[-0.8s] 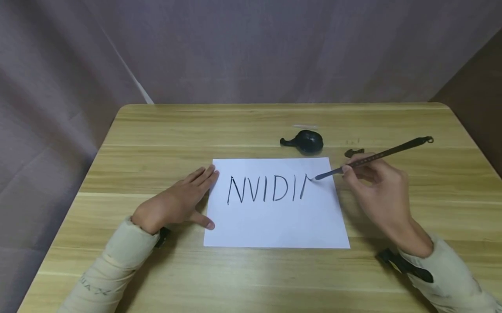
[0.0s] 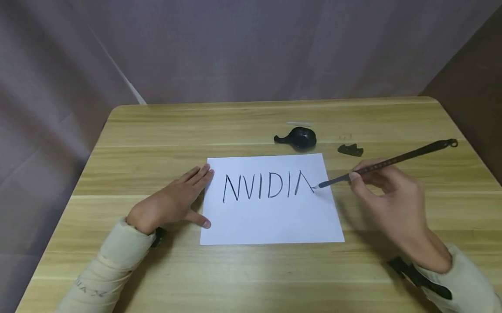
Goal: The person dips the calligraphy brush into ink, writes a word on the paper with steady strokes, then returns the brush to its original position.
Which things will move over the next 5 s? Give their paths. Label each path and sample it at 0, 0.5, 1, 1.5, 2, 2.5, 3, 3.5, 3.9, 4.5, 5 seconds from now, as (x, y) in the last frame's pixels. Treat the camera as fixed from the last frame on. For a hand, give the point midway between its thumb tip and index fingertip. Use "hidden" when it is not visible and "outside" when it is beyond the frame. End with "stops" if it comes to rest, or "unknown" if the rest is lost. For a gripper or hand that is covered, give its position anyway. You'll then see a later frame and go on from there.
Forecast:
dark wooden calligraphy brush: (383, 164) (369, 152) (363, 152) (372, 152) (391, 152) (406, 168) (398, 183) (393, 193) (379, 205) (357, 196) (346, 185)
right hand: (360, 172) (352, 161) (348, 161) (357, 161) (369, 159) (375, 167) (378, 171) (375, 180) (371, 189) (368, 186) (360, 181)

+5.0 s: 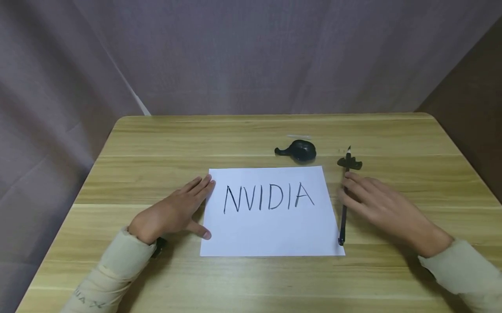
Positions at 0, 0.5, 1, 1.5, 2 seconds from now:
dark wooden calligraphy brush: (345, 196) (346, 189) (345, 185) stops
right hand: (359, 192) (359, 188) (357, 183) stops

